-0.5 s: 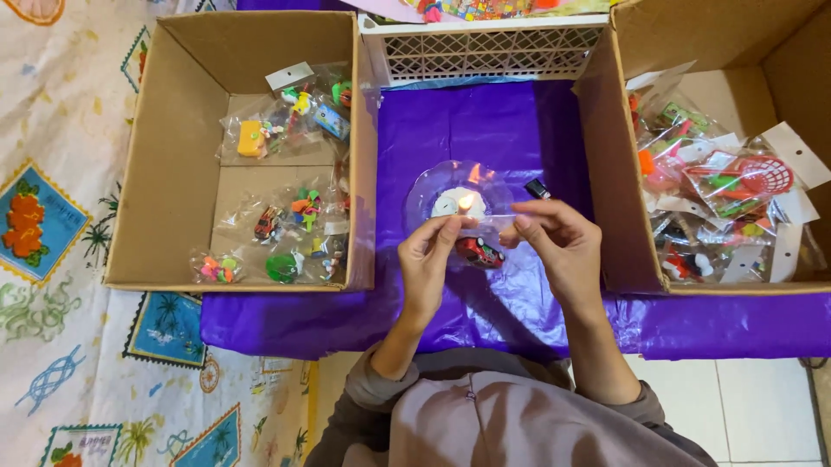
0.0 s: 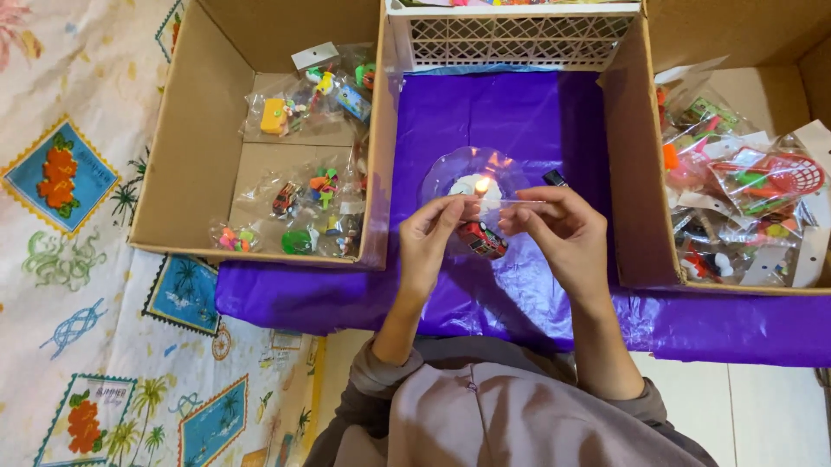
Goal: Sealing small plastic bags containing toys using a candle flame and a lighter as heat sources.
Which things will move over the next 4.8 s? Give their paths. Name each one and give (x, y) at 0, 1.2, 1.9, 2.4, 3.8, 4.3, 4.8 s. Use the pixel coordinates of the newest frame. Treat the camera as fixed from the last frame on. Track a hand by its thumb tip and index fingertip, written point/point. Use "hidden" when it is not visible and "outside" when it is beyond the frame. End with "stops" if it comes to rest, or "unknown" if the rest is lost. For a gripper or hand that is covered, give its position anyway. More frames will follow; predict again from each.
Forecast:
clear plastic bag with red toy car: (482, 232) (504, 265) (492, 277) (494, 276) (485, 262) (492, 261) (502, 263)
left hand: (460, 198)/(472, 196) (470, 247)/(465, 228) (470, 253)/(469, 244) (463, 254)/(469, 250) (458, 249)/(464, 246) (464, 243)/(466, 233) (498, 243)/(501, 245)
right hand: (515, 213)/(516, 191) (545, 248)/(552, 221) (528, 253)/(528, 242) (532, 255)/(532, 251) (517, 252)/(517, 250) (520, 245)/(519, 238) (508, 247)/(516, 233)

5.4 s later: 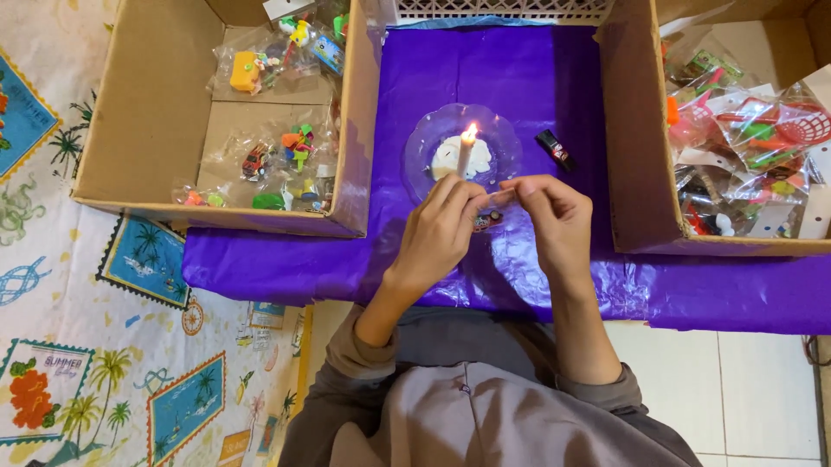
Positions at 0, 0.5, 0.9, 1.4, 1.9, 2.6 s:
clear plastic bag with red toy car: (486, 214) (483, 213) (480, 211) (474, 209) (477, 209) (468, 193)
left hand: (483, 197)/(481, 203) (483, 198)/(482, 204) (472, 204)/(471, 206) (467, 202)/(469, 202) (461, 194)/(465, 189) (437, 178)/(445, 167)
right hand: (518, 180)/(504, 179) (500, 189)/(498, 192) (502, 181)/(500, 182) (515, 179)/(493, 177) (510, 170)/(499, 178) (510, 161)/(499, 165)

